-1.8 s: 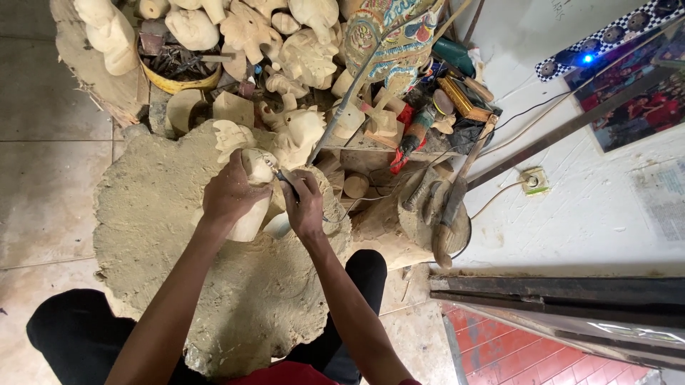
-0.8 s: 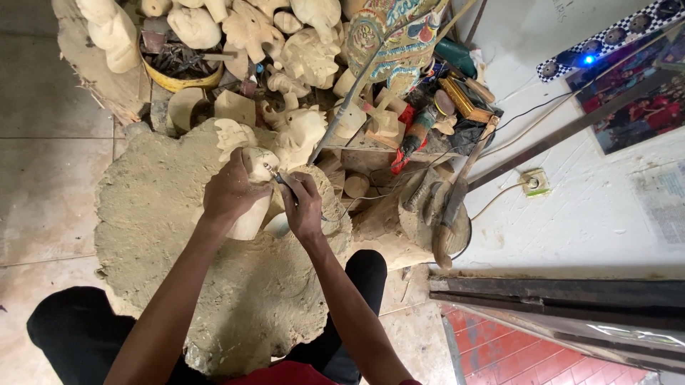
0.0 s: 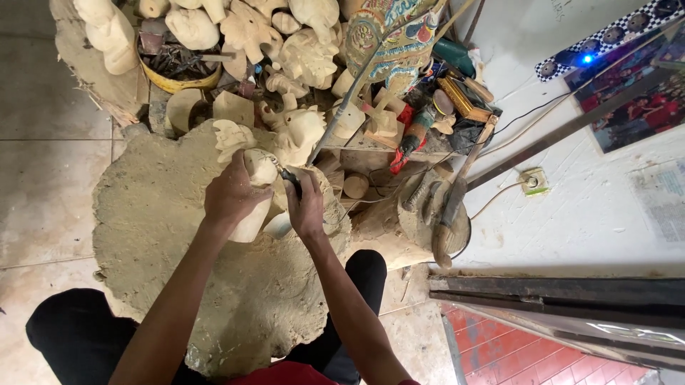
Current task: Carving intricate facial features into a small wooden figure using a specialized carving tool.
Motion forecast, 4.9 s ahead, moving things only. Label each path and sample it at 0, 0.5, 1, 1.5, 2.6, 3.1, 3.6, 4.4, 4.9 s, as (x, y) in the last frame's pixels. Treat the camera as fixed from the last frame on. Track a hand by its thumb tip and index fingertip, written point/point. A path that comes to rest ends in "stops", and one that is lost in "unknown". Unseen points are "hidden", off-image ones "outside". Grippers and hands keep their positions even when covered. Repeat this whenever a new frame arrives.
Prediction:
pale wooden head figure: (254, 195) (254, 194) (229, 186) (221, 188) (224, 190) (231, 185) (238, 185) stops
corded rotary carving tool: (294, 183) (295, 188) (293, 192) (283, 194) (288, 200) (291, 199) (286, 192) stops
left hand: (273, 189)/(246, 156) (272, 188)/(246, 150) (262, 192)/(256, 147) (242, 188)/(256, 151) (249, 196)/(250, 159) (246, 179)/(240, 162) (260, 200)/(242, 156) stops
right hand: (285, 180)/(289, 170) (288, 185)/(290, 181) (286, 188)/(288, 187) (275, 192)/(277, 190) (280, 194)/(279, 190) (283, 192)/(282, 188) (277, 188)/(279, 182) stops

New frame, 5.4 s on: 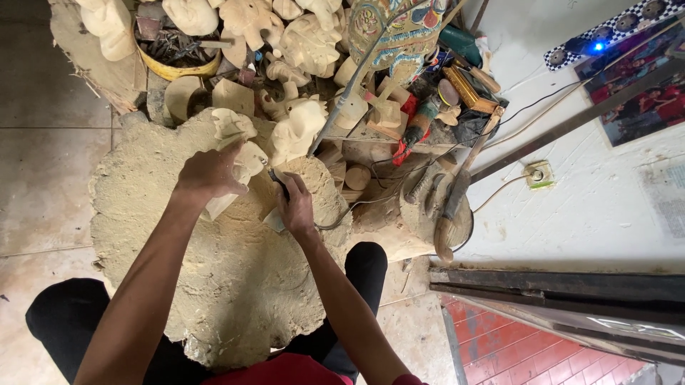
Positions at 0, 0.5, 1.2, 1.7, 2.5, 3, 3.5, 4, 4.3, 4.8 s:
left hand: (254, 196)/(241, 148) (251, 193)/(242, 148) (252, 194)/(243, 148) (252, 194)/(242, 148) (255, 193)/(242, 148) (254, 191)/(244, 145) (257, 190)/(246, 145) (245, 187)/(248, 149) (244, 184)/(247, 148) (241, 182)/(251, 151)

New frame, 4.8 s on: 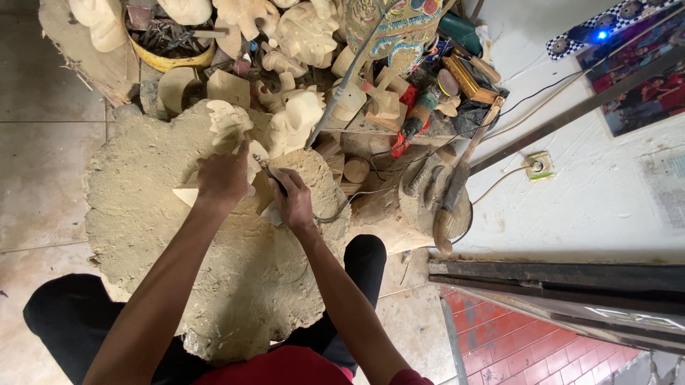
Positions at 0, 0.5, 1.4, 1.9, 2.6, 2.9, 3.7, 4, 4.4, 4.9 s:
left hand: (238, 175)/(248, 143) (235, 173)/(246, 139) (245, 179)/(241, 137) (250, 183)/(241, 140) (249, 183)/(241, 138) (249, 185)/(242, 138) (250, 186)/(241, 141) (254, 185)/(243, 138) (254, 187)/(241, 141) (240, 183)/(236, 138)

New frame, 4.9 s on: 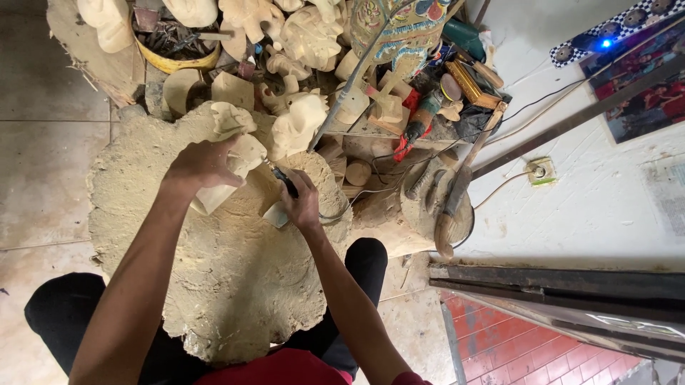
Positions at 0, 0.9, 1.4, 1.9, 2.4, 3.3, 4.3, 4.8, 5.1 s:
pale wooden head figure: (229, 173) (232, 166) (250, 164) (250, 169) (256, 171) stops
corded rotary carving tool: (289, 185) (306, 178) (300, 169) (291, 171) (294, 176) (290, 177) (304, 169) stops
left hand: (243, 185)/(240, 140) (244, 183)/(232, 125) (267, 171)/(241, 105) (271, 170)/(256, 123) (277, 171)/(260, 126) stops
right hand: (278, 181)/(284, 171) (299, 173)/(302, 164) (287, 163)/(288, 151) (282, 167)/(283, 154) (282, 172)/(285, 162) (279, 171)/(282, 172) (286, 160)/(283, 149) (284, 160)/(280, 150) (279, 161)/(277, 151)

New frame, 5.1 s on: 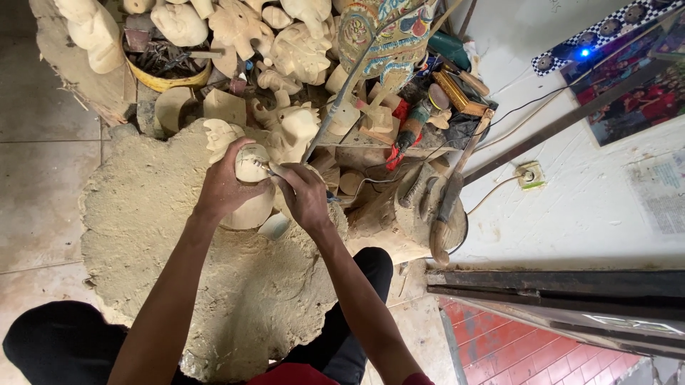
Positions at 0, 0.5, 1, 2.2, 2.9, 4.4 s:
left hand: (269, 183)/(256, 138) (269, 185)/(256, 139) (270, 184)/(256, 139) (269, 190)/(252, 137) (268, 199)/(253, 134) (273, 199)/(254, 134)
right hand: (272, 177)/(270, 166) (276, 177)/(274, 166) (279, 181)/(277, 170) (277, 184)/(277, 175) (271, 189)/(272, 186) (271, 189)/(274, 186)

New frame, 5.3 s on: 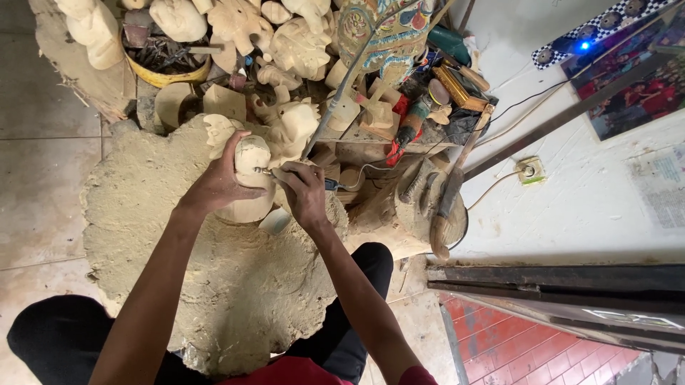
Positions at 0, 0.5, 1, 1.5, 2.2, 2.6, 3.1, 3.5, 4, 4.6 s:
corded rotary carving tool: (298, 179) (296, 178) (295, 180) (298, 174) (298, 176) (299, 175) (293, 172) (282, 175) stops
left hand: (273, 193)/(255, 131) (271, 194)/(253, 132) (272, 193)/(253, 129) (272, 194)/(252, 128) (271, 193)/(255, 128) (270, 192)/(252, 126) (270, 181)/(250, 122) (261, 184)/(248, 129) stops
right hand: (275, 179)/(276, 172) (278, 176)/(277, 168) (273, 179)/(273, 170) (271, 166)/(268, 158) (267, 170)/(266, 167) (271, 168)/(270, 162) (287, 167)/(285, 160) (272, 167)/(273, 160) stops

